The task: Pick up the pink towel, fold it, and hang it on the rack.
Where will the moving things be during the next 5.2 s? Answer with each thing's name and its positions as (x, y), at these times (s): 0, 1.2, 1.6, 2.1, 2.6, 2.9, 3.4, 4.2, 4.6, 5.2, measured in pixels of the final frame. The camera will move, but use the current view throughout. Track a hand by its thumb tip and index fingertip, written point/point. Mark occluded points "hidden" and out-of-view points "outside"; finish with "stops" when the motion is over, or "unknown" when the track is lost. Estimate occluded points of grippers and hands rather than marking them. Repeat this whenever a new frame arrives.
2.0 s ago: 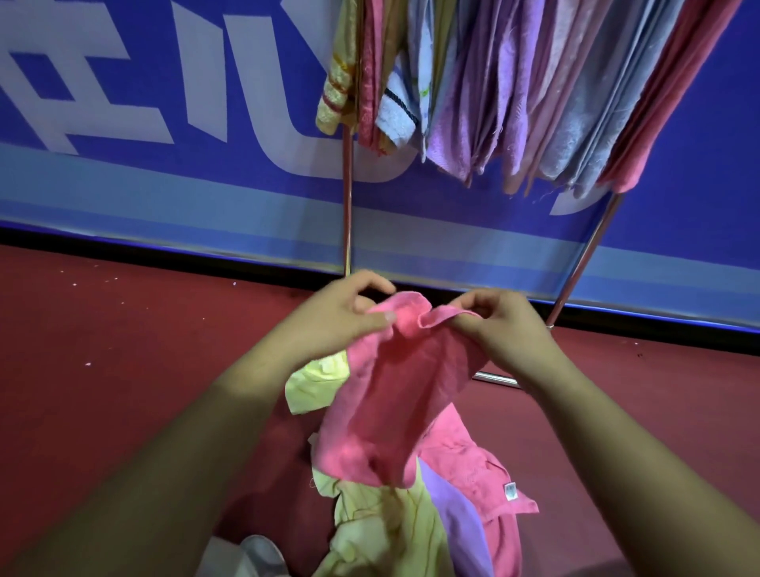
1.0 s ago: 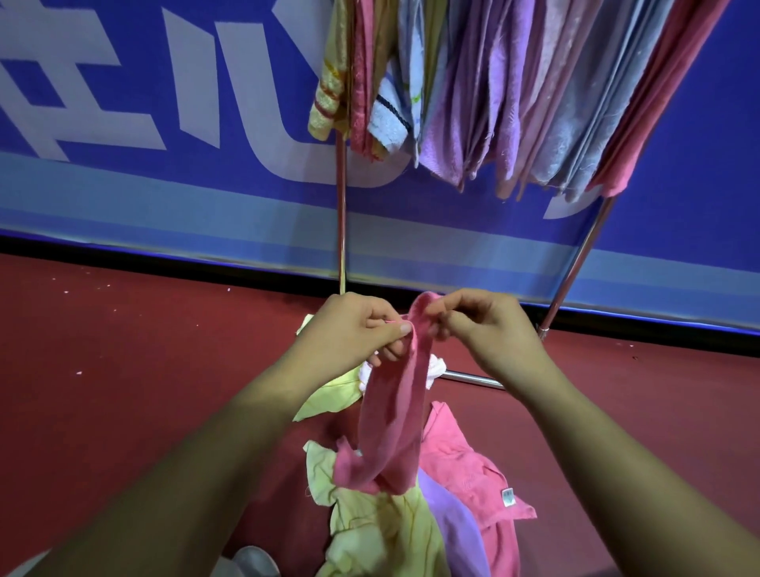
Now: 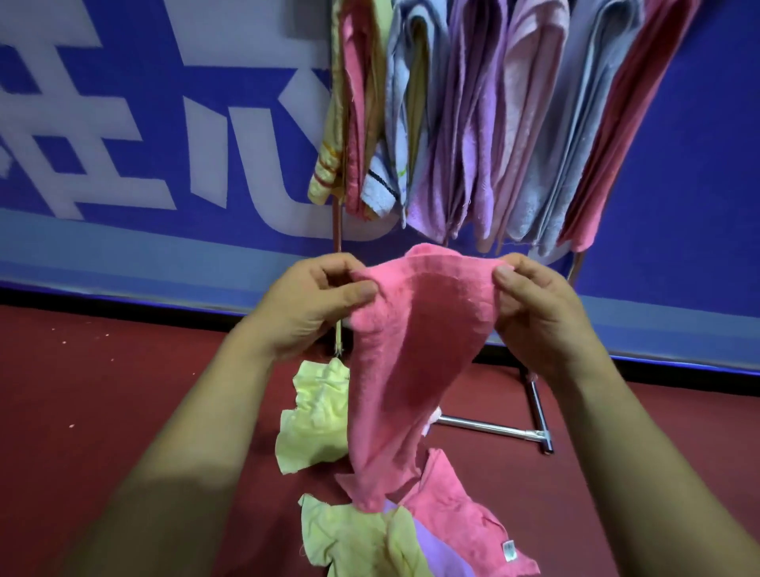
pink terry towel: (410, 357) (410, 397) (415, 410) (415, 424) (406, 432) (396, 429) (398, 429) (387, 395) (397, 389) (426, 332)
left hand: (380, 299)/(371, 298) (366, 290)/(362, 311) (398, 356)/(422, 342) (408, 338)/(419, 343) (420, 325)/(425, 324) (414, 311)/(412, 310) (400, 336)/(394, 335) (408, 277)/(390, 281) (400, 290)/(389, 280) (401, 179)/(387, 187)
right hand: (484, 273)/(482, 279) (484, 288)/(477, 289) (486, 285)/(480, 292) (481, 295)/(477, 301) (436, 313)/(441, 309) (429, 311)/(425, 310) (441, 315)/(442, 320) (424, 299)/(424, 286) (440, 285)/(437, 293) (458, 172)/(459, 181)

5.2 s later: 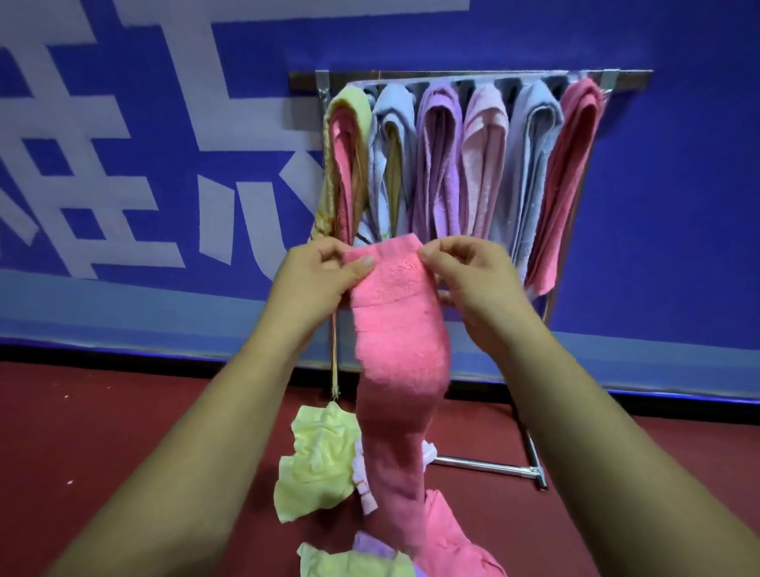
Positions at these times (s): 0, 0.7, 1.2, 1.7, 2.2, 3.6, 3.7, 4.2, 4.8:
pink terry towel: (400, 375) (401, 436) (379, 410) (408, 430) (390, 431) (427, 405) (436, 404) (439, 360) (474, 237)
left hand: (376, 258)/(366, 263) (393, 348)/(396, 339) (364, 324)/(366, 314) (402, 393)/(407, 387) (368, 337)/(376, 336) (408, 386)/(410, 373) (421, 385)/(419, 376) (453, 277)/(463, 272) (495, 156)/(485, 172)
right hand: (418, 250)/(418, 258) (417, 315)/(413, 316) (404, 374)/(391, 379) (432, 339)/(420, 349) (405, 388)/(397, 392) (431, 361)/(426, 362) (444, 358)/(437, 357) (505, 280)/(516, 308) (503, 147)/(498, 166)

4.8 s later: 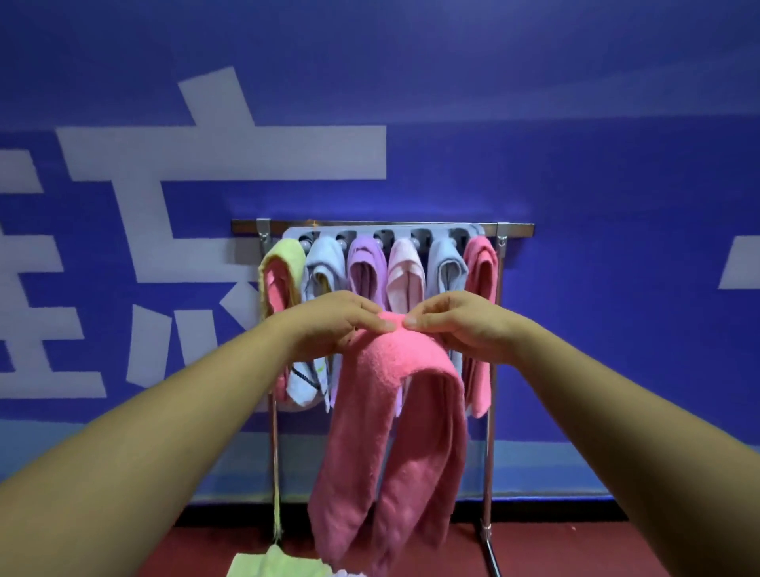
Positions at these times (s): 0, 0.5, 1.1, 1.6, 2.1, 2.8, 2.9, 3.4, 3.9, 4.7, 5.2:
pink terry towel: (386, 404) (409, 329) (396, 321) (393, 320) (401, 321) (400, 323) (400, 323) (412, 322) (415, 316) (411, 314) (434, 339)
left hand: (397, 333)/(394, 338) (401, 259)/(402, 262) (390, 234)/(391, 231) (393, 242)/(391, 250) (397, 235)/(411, 246) (408, 282)/(403, 265) (409, 283)/(398, 257) (404, 309)/(398, 300) (412, 318)/(397, 298) (387, 398)/(394, 380) (343, 521)/(344, 518)
right hand: (404, 324)/(403, 337) (425, 251)/(427, 260) (415, 233)/(417, 236) (418, 246)/(414, 251) (419, 262)/(410, 244) (425, 289)/(417, 270) (431, 284)/(423, 272) (435, 295)/(430, 281) (429, 314)/(432, 319) (416, 385)/(410, 362) (401, 512)/(412, 494)

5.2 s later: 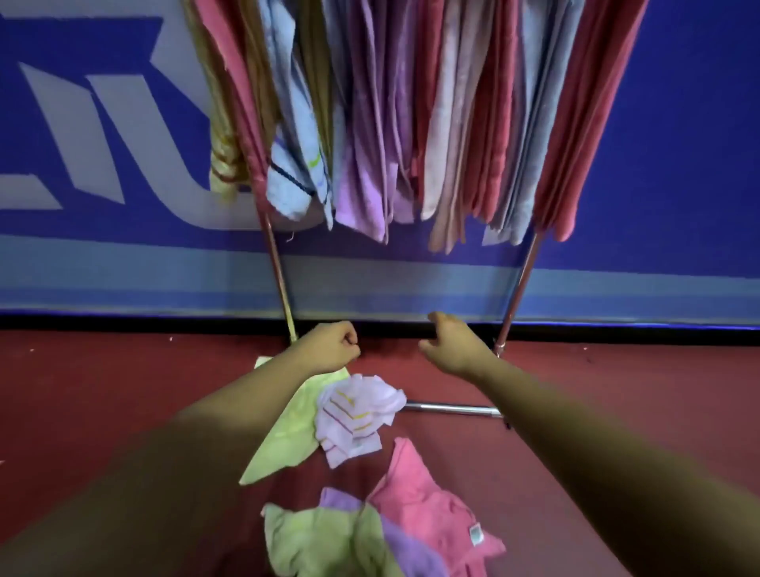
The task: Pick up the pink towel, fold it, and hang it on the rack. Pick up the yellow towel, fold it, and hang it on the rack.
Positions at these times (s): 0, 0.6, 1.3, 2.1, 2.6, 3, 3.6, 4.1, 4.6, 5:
long yellow towel: (329, 542) outside outside outside outside outside outside outside (302, 553) outside
left hand: (353, 350)/(355, 347) (338, 502)/(339, 499) (355, 484)/(350, 488) (323, 409)/(308, 414) (303, 424)/(297, 432) (287, 447)/(271, 447) (290, 444)/(288, 436) (305, 438)/(305, 431) (257, 495)/(249, 486) (274, 426)/(276, 405)
right hand: (422, 343)/(434, 325) (378, 511)/(396, 506) (372, 493)/(370, 496) (333, 451)/(347, 440) (338, 429)/(349, 429) (314, 410)/(323, 422) (313, 432)/(319, 446) (313, 428)/(318, 436) (395, 353)/(394, 371) (403, 354)/(403, 369)

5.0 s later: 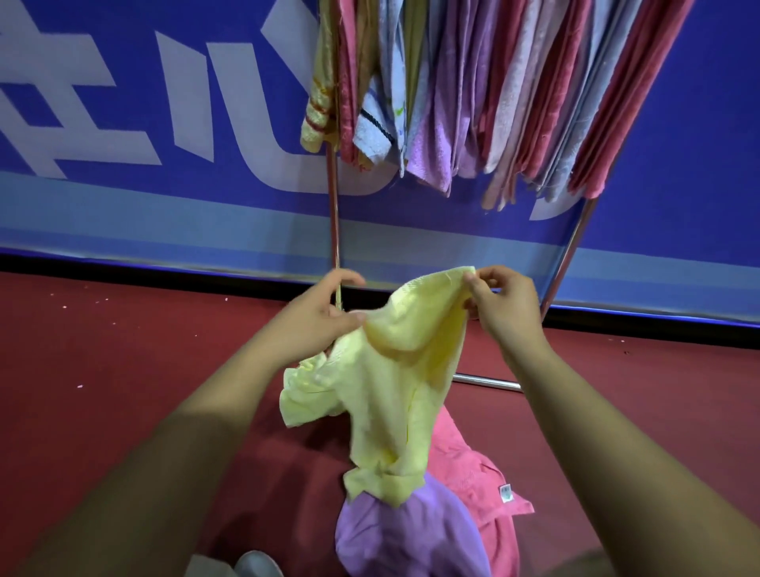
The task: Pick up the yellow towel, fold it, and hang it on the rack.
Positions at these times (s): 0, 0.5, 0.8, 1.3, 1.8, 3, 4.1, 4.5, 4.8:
long yellow towel: (398, 378) (377, 394) (378, 396) (392, 375) (399, 344) (395, 345) (423, 357) (413, 359) (407, 374)
left hand: (362, 315)/(365, 298) (385, 311)/(387, 315) (381, 298)/(371, 304) (337, 297)/(323, 296) (342, 263)/(328, 265) (335, 213)/(343, 216) (389, 281)/(421, 276) (420, 271)/(424, 273) (408, 271)/(422, 271)
right hand: (471, 273)/(469, 288) (399, 298)/(394, 309) (399, 305)/(398, 317) (437, 283)/(439, 284) (465, 249)/(465, 253) (476, 229)/(479, 232) (493, 229)/(494, 238) (473, 236)/(472, 243) (450, 252)/(456, 263)

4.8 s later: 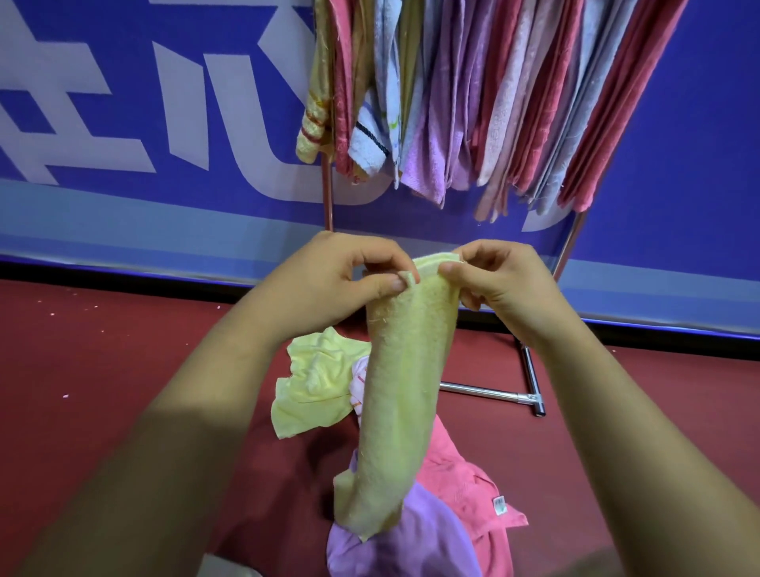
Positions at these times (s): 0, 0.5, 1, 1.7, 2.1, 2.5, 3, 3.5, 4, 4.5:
long yellow towel: (400, 387) (378, 379) (377, 381) (384, 367) (389, 361) (401, 353) (385, 345) (407, 355) (381, 351) (405, 341)
left hand: (401, 283)/(416, 284) (398, 256)/(392, 255) (407, 264)/(394, 268) (401, 259)/(372, 255) (401, 242)/(382, 224) (396, 236)/(401, 234) (370, 210)/(377, 209) (401, 281)/(406, 270) (361, 244)/(368, 236) (403, 301)/(406, 300)
right hand: (443, 264)/(450, 275) (424, 261)/(430, 248) (411, 263)/(415, 272) (432, 250)/(445, 257) (436, 250)/(453, 257) (433, 247)/(444, 233) (414, 265)/(424, 276) (437, 237)/(419, 253) (403, 309)/(414, 316) (434, 255)/(426, 260)

